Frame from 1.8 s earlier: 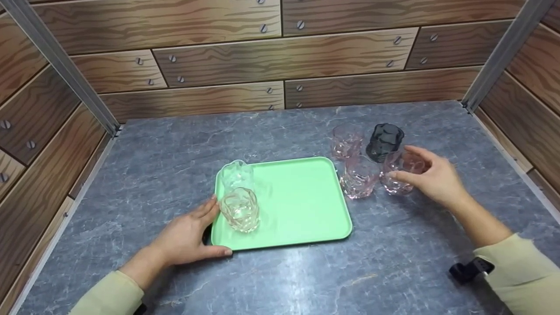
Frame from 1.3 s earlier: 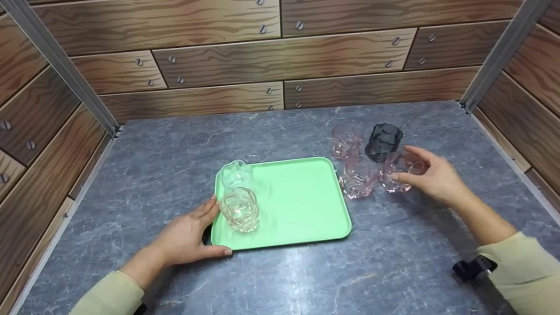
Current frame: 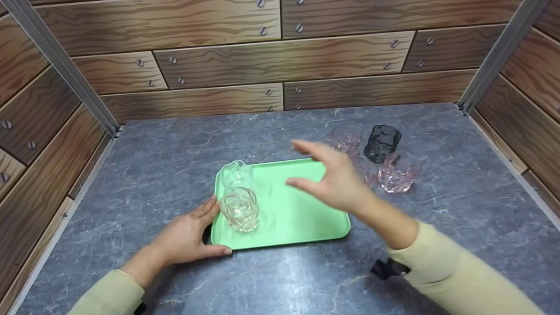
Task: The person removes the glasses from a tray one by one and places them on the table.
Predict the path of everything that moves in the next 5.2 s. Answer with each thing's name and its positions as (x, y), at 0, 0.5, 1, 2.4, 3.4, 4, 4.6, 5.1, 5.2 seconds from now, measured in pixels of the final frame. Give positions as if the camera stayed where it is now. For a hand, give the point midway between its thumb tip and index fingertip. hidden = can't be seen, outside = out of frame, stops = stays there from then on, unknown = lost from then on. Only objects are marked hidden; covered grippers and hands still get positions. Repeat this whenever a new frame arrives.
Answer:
pink-tinted faceted glass: (240, 210) (240, 210) (240, 210) (259, 207) (328, 195) (360, 198) (372, 206) (376, 210) (376, 211)
right hand: (297, 166) (256, 195) (245, 204) (262, 202) (330, 191) (359, 194) (371, 200) (374, 204) (374, 205)

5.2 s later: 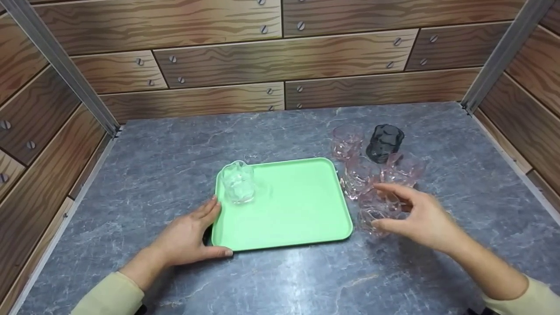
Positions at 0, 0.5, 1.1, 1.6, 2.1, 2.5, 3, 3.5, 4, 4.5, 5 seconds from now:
right hand: (376, 206) (374, 208) (373, 209) (374, 209) (381, 190) (339, 171) (266, 163) (241, 168) (239, 175) (240, 177) (248, 181)

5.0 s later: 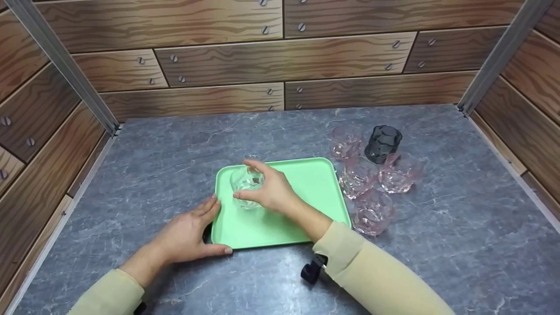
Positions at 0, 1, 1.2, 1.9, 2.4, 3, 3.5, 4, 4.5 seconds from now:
clear faceted glass: (248, 186) (282, 166) (299, 163) (370, 160) (406, 171) (424, 190) (423, 205) stops
right hand: (248, 180) (282, 159) (297, 157) (368, 152) (403, 164) (421, 183) (419, 196) stops

